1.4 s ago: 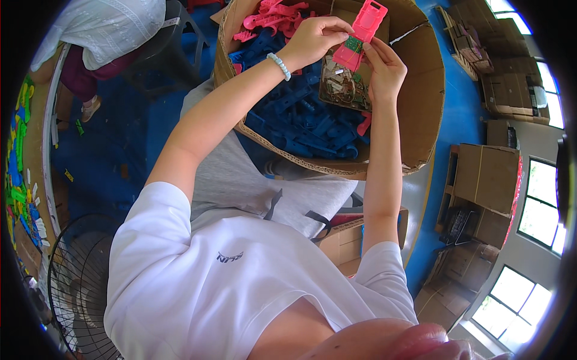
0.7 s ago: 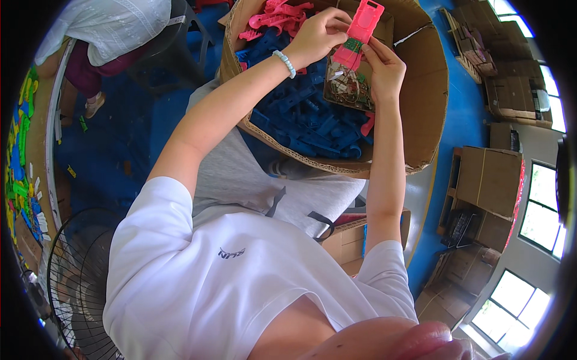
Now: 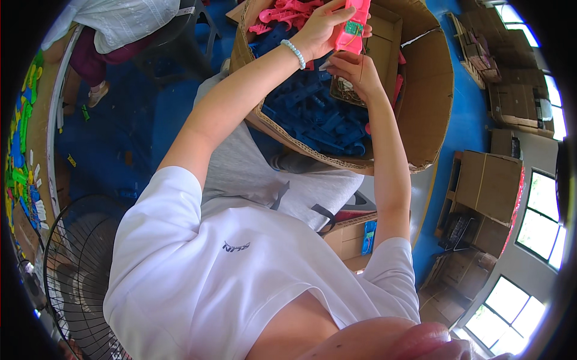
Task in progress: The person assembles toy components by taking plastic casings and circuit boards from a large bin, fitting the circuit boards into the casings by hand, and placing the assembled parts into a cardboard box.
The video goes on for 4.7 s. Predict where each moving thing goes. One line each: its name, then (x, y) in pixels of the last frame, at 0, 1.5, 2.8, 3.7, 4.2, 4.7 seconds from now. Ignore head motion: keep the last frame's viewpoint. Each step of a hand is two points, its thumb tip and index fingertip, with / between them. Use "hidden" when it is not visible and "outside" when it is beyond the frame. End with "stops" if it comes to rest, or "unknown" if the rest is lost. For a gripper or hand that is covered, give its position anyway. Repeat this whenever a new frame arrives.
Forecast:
pink plastic casing with circuit board: (353, 22) (365, 55) (392, 52) (341, 237) (356, 237) (360, 239)
left hand: (353, 7)/(363, 0) (371, 39)/(377, 51) (379, 51)/(380, 40) (363, 75)/(369, 69) (309, 99)/(314, 100) (317, 113)/(324, 113)
right hand: (334, 58)/(330, 56) (390, 44)/(393, 35) (390, 49)/(396, 40) (352, 250)/(358, 248) (350, 249)/(353, 250) (403, 228)/(412, 226)

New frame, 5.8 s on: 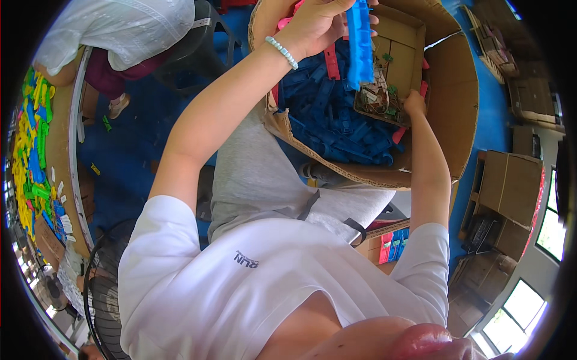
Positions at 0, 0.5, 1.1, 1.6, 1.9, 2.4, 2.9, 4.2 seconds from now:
blue plastic casing: (360, 40) (373, 56) (372, 48) (374, 47) (367, 45) (365, 46) (391, 40) (405, 40)
green circuit board with wires: hidden (426, 65) (401, 53) (403, 51) (398, 46) (363, 63) (386, 51) (400, 53)
left hand: outside (411, 40)/(398, 23) (396, 48)/(398, 31) (398, 50)/(398, 31) (390, 38)/(388, 22) (387, 26)/(380, 9) (388, 38)/(396, 29) (396, 48)/(410, 32)
right hand: (403, 99)/(408, 95) (432, 69)/(429, 61) (410, 55)/(406, 48) (412, 53)/(408, 47) (410, 53)/(407, 48) (372, 60)/(370, 57) (396, 50)/(394, 49) (410, 54)/(412, 52)

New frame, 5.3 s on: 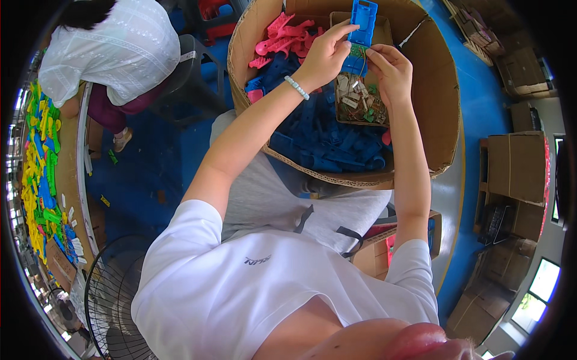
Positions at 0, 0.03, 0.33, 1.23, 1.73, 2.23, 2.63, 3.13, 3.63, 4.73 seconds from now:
blue plastic casing: (360, 38) (360, 38) (359, 40) (339, 27) (355, 58) (358, 62) (355, 64) (363, 66) (358, 57) (359, 54)
green circuit board with wires: (357, 50) (357, 51) (357, 52) (340, 44) (351, 67) (352, 71) (349, 74) (356, 74) (349, 68) (347, 68)
left hand: (349, 43)/(358, 28) (349, 43)/(358, 28) (349, 45)/(358, 29) (338, 26)/(344, 17) (357, 44)/(367, 49) (360, 47)/(369, 57) (361, 54)/(364, 65) (360, 46)/(374, 63) (356, 44)/(364, 61) (352, 41)/(363, 62)
right hand: (370, 51)/(370, 46) (370, 51)/(370, 46) (369, 52)/(370, 47) (364, 63)/(366, 59) (399, 48)/(401, 43) (392, 46)/(392, 39) (389, 46)/(388, 37) (386, 49)/(386, 41) (373, 51)/(369, 43) (367, 58)/(358, 47)

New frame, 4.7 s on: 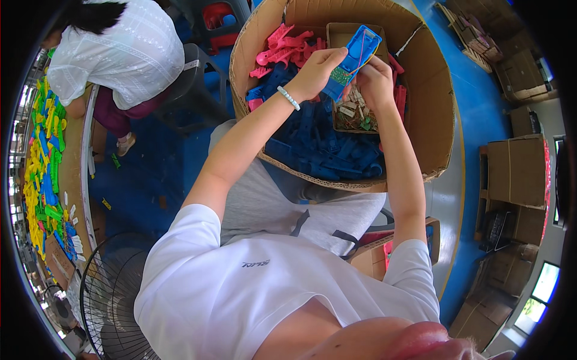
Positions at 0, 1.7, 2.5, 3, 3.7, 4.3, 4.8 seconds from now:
blue plastic casing: (352, 62) hidden (377, 265) stops
blue plastic casing: hidden hidden hidden hidden (324, 137) (325, 55) (330, 33)
green circuit board with wires: (341, 76) hidden (377, 263) stops
small cardboard tray of circuit boards: (359, 78) (359, 78) (359, 78) (359, 78) (359, 78) (344, 95) (338, 89)
left hand: (343, 49)/(355, 69) (370, 72)/(375, 54) (335, 125)/(341, 125) (343, 151)/(347, 149) (315, 126)/(318, 121) (326, 63)/(335, 63) (337, 44)/(336, 39)
right hand: (360, 66)/(351, 56) (500, 225)/(508, 222) (377, 278)/(378, 277) (395, 272)/(403, 270) (385, 126)/(384, 116) (376, 111)/(376, 111) (368, 61)/(360, 59)

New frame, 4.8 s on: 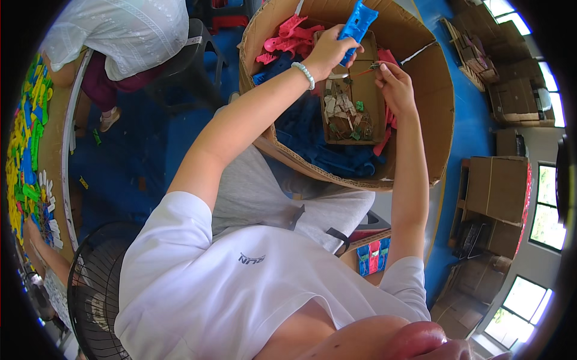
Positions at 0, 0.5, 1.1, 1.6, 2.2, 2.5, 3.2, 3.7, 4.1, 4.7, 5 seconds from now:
blue plastic casing: (355, 31) (368, 41) (361, 35) (363, 56) (371, 48) (353, 29) (366, 52) (373, 53) stops
green circuit board with wires: (376, 66) (369, 65) (370, 63) (383, 71) (385, 59) (379, 57) (359, 63) (366, 65) stops
left hand: (361, 44)/(359, 39) (365, 66)/(366, 49) (366, 62)/(363, 45) (357, 49)/(356, 54) (370, 53)/(372, 28) (351, 28)/(362, 22) (362, 45)/(365, 38) (362, 59)/(371, 48) stops
right hand: (383, 65)/(375, 62) (373, 65)/(369, 60) (380, 67)/(378, 60) (392, 70)/(391, 65) (391, 64)/(385, 59) (388, 64)/(384, 61) (370, 65)/(369, 63) (375, 65)/(375, 63) stops

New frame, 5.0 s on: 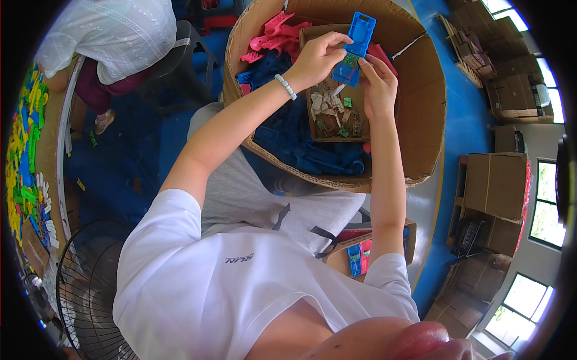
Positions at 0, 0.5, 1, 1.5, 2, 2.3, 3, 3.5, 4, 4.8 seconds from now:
blue plastic casing: (354, 49) (355, 50) (354, 48) (354, 51) (355, 49) (355, 50) (340, 30) (333, 36) (312, 19) (343, 47)
green circuit board with wires: (351, 60) (352, 63) (351, 60) (351, 62) (350, 62) (351, 62) (339, 39) (334, 50) (321, 30) (338, 61)
left hand: (345, 52)/(352, 43) (346, 55)/(353, 45) (348, 52)/(355, 43) (346, 53)/(353, 44) (344, 54)/(354, 44) (344, 55)/(353, 45) (328, 17)/(345, 14) (328, 25)/(340, 22) (309, 13)/(308, 1) (341, 36)/(352, 33)
right hand: (363, 60)/(361, 55) (363, 61)/(360, 56) (365, 60)/(360, 55) (363, 60)/(360, 57) (363, 60)/(359, 55) (361, 61)/(359, 56) (351, 70)/(345, 61) (359, 67)/(361, 58) (359, 73)/(360, 68) (376, 58)/(383, 53)

